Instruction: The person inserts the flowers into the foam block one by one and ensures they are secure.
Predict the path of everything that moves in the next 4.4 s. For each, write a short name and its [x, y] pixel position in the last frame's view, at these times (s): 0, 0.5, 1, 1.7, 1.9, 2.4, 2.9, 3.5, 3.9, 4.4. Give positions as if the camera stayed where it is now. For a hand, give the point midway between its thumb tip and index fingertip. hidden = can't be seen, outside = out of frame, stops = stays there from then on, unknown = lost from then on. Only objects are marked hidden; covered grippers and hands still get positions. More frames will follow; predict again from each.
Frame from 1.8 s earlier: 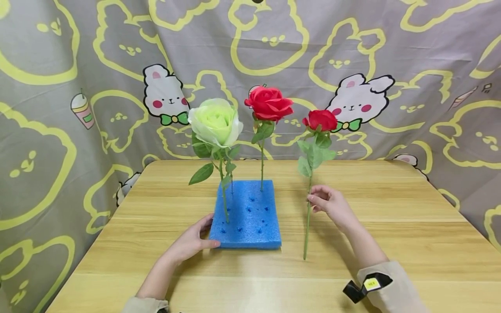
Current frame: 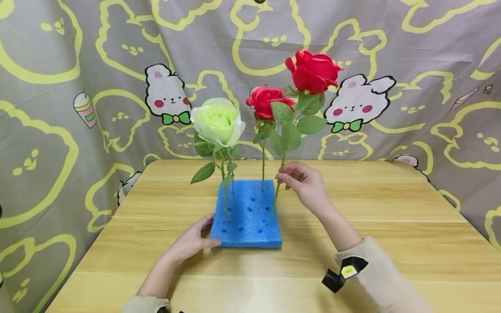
red rose with leafy stem: [291, 128] [281, 138] [276, 138] [269, 150] [269, 151] [267, 151] [267, 152] stops
right hand: [280, 175] [272, 181] [270, 181] [265, 194] [265, 194] [263, 195] [264, 196] stops

